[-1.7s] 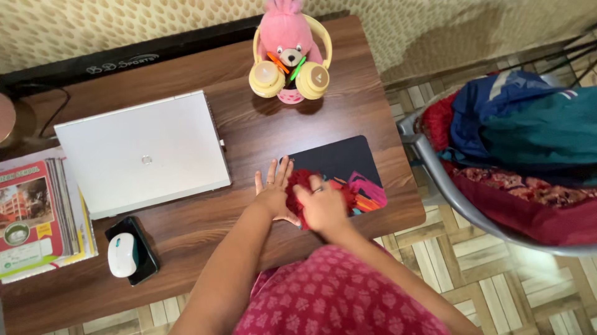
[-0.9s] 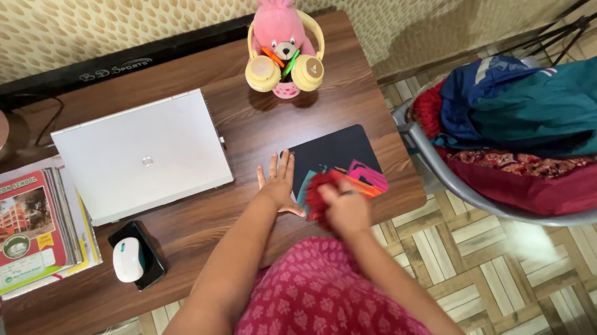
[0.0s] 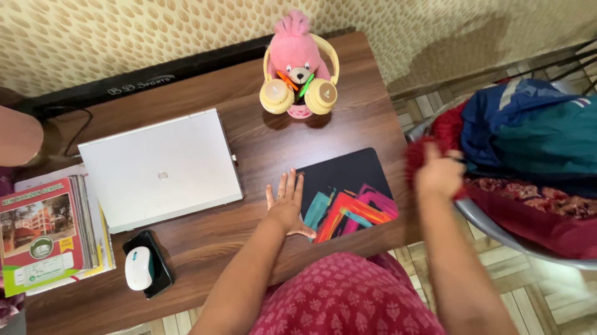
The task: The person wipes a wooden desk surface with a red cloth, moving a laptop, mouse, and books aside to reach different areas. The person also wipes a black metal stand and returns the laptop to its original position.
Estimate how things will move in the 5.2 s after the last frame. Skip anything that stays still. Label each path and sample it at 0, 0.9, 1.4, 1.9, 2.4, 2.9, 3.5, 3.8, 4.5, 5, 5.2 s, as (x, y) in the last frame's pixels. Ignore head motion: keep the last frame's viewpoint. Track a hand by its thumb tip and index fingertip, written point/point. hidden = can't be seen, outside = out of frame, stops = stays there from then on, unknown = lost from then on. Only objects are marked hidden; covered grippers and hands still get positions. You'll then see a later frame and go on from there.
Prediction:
red shaggy dusting cloth: (427, 166) (433, 124) (385, 111) (429, 208) (274, 223) (234, 249) (258, 232) (283, 220) (150, 314) (201, 231) (152, 319)
white and teal computer mouse: (139, 268) (139, 268) (139, 268) (139, 268) (130, 254) (163, 242) (183, 251) (195, 241) (177, 252) (162, 262) (164, 243)
left hand: (312, 242)/(300, 174) (312, 243)/(299, 176) (312, 243)/(299, 176) (316, 222)/(291, 172) (143, 271)/(99, 270) (158, 272)/(128, 259) (145, 284)/(157, 245) (136, 260)/(163, 229) (143, 257)/(166, 226) (63, 295)/(112, 248) (84, 279)/(124, 236)
right hand: (432, 161)/(428, 141) (423, 128)/(423, 104) (375, 117)/(385, 92) (429, 206)/(445, 193) (272, 213)/(275, 185) (184, 283)/(188, 256) (266, 226)/(266, 217) (289, 186)/(293, 185) (175, 322)/(135, 307) (213, 210)/(200, 175) (167, 311)/(139, 286)

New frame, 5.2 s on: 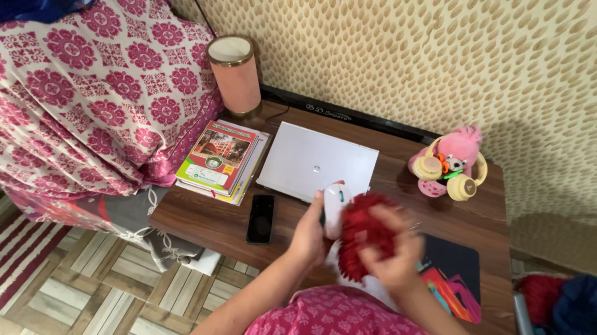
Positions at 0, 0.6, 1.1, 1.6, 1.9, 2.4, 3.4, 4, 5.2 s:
red shaggy dusting cloth: (368, 234) (339, 240) (376, 250) (367, 235) (348, 245) (331, 250) (326, 232) stops
white and teal computer mouse: (335, 209) (322, 193) (319, 215) (337, 236) (338, 218) (309, 208) (450, 273) (453, 262) (453, 262)
black smartphone: (261, 219) (261, 219) (261, 219) (261, 219) (261, 219) (261, 219) (261, 219) (261, 219) (393, 258)
left hand: (317, 194)/(343, 186) (306, 184)/(330, 179) (302, 191)/(332, 195) (331, 210)/(355, 219) (333, 209)/(336, 199) (312, 198)/(307, 193) (386, 273)/(387, 262) (291, 231)/(282, 223) (354, 274)/(360, 248)
right hand: (365, 239)/(377, 211) (337, 257)/(340, 233) (372, 257)/(390, 236) (362, 224)/(374, 198) (347, 224)/(346, 208) (327, 238)/(332, 217) (435, 281)/(467, 270) (402, 256)/(430, 231) (375, 268)/(414, 264)

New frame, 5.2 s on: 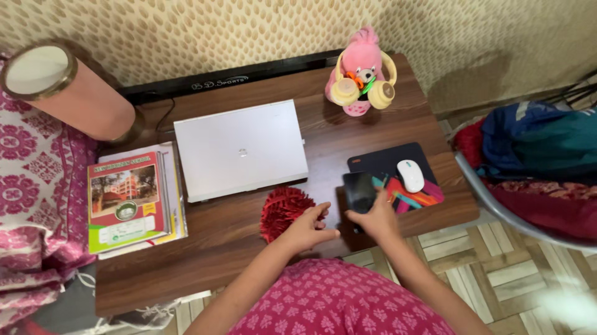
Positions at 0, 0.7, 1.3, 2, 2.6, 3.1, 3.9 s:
red shaggy dusting cloth: (285, 212) (285, 212) (285, 212) (285, 212) (285, 212) (270, 203) (286, 202)
black smartphone: (360, 195) (368, 176) (350, 178) stops
stack of red and green school notebooks: (128, 202) (128, 202) (128, 202) (134, 187) (137, 230) (137, 226) (148, 236)
white and yellow plastic folder: (173, 197) (173, 197) (173, 197) (169, 178) (155, 220) (162, 216) outside
left hand: (336, 234)/(327, 204) (275, 224)/(267, 215) (105, 242)/(95, 248) (129, 222)/(99, 231) (128, 269)/(98, 278) (132, 260)/(122, 268) (127, 283)/(115, 265)
right hand: (349, 213)/(379, 188) (349, 194)/(364, 166) (215, 221)/(219, 211) (188, 205)/(194, 206) (221, 234)/(229, 216) (275, 223)/(275, 192) (285, 215)/(297, 191)

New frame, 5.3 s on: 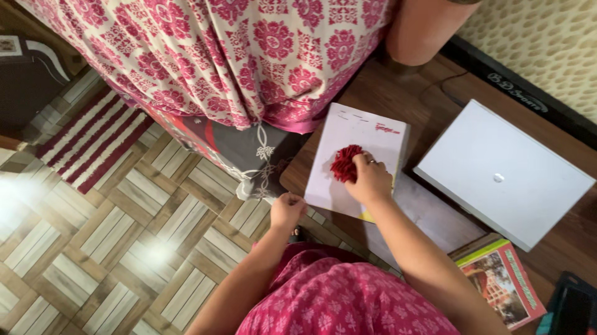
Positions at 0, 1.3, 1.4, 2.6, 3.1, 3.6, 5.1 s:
red shaggy dusting cloth: (350, 165) (375, 123) (386, 130) (485, 227) (298, 205) (372, 170) outside
white and yellow plastic folder: (356, 163) (359, 150) (360, 152) (356, 165) (339, 179) (328, 181) (328, 195)
left hand: (303, 200)/(302, 201) (331, 211)/(323, 181) (331, 212)/(322, 182) (301, 197)/(307, 183) (302, 219)/(299, 204) (288, 208)/(287, 198) (320, 247)/(298, 215)
right hand: (347, 180)/(356, 160) (369, 128)/(380, 112) (378, 136)/(392, 124) (489, 230)/(501, 212) (303, 214)/(298, 201) (369, 168)/(383, 151) outside

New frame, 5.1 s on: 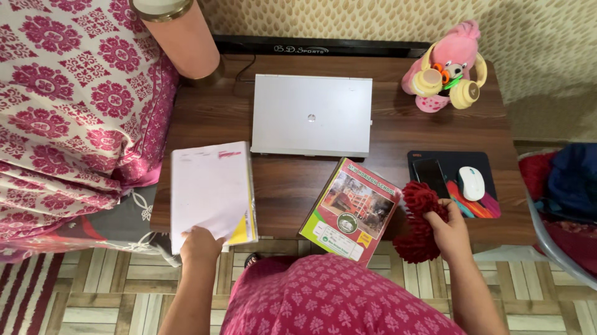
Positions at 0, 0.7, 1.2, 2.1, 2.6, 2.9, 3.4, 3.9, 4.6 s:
red shaggy dusting cloth: (419, 221) (402, 223) (386, 219) (405, 209) (322, 195) (330, 161) (322, 198) (322, 216) hidden
stack of red and green school notebooks: (352, 211) (355, 212) (349, 207) (317, 89) (309, 87) stops
brown engineering notebook: hidden hidden hidden (338, 201) (338, 190) (326, 206) (336, 205) (317, 178) (288, 161)
left hand: (226, 239)/(191, 227) (329, 228)/(315, 206) (330, 220)/(304, 207) (304, 106)/(283, 88) (282, 211)/(267, 203) (299, 233)/(285, 227) (301, 206)/(299, 213) (285, 205)/(285, 193) (255, 198)/(243, 179)
right hand: (427, 212)/(433, 203) (404, 208)/(403, 205) (386, 207)/(385, 204) (416, 209)/(417, 196) (317, 229)/(294, 212) (332, 177)/(327, 154) (328, 221)/(319, 198) (327, 245)/(312, 220) (294, 143)/(279, 136)

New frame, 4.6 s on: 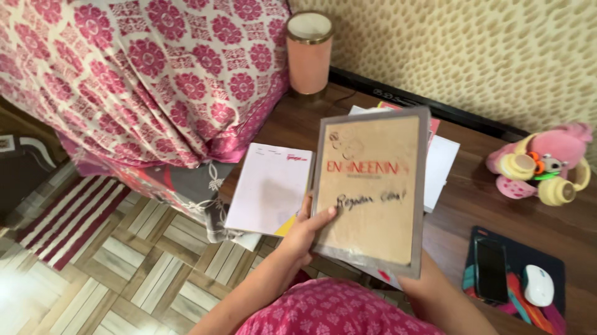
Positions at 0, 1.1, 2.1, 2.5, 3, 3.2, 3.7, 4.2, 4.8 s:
red shaggy dusting cloth: hidden (377, 224) (392, 230) stops
stack of red and green school notebooks: (424, 121) (424, 121) (392, 148) (396, 151) (314, 155) (268, 170) (265, 178) (267, 184) (328, 190)
brown engineering notebook: (370, 191) (270, 180) (266, 183) (268, 181) (261, 178) hidden hidden hidden hidden
white and yellow plastic folder: (270, 189) (270, 189) (270, 189) (270, 189) (270, 189) (270, 189) (286, 151) (290, 158) (357, 158)
left hand: (332, 208)/(323, 190) (255, 191)/(243, 172) (258, 197)/(247, 165) (257, 190)/(244, 163) (252, 160)/(262, 164) (254, 172)/(249, 169) (258, 187)/(241, 172) (260, 196)/(240, 190) (311, 196)/(300, 183)
right hand: (379, 180)/(367, 168) (391, 239)/(392, 218) (385, 167)/(415, 178) (396, 169)/(406, 177) (337, 173)/(344, 162) (291, 186)/(300, 176) (292, 198)/(308, 193) (295, 196)/(310, 204) (351, 226)/(368, 213)

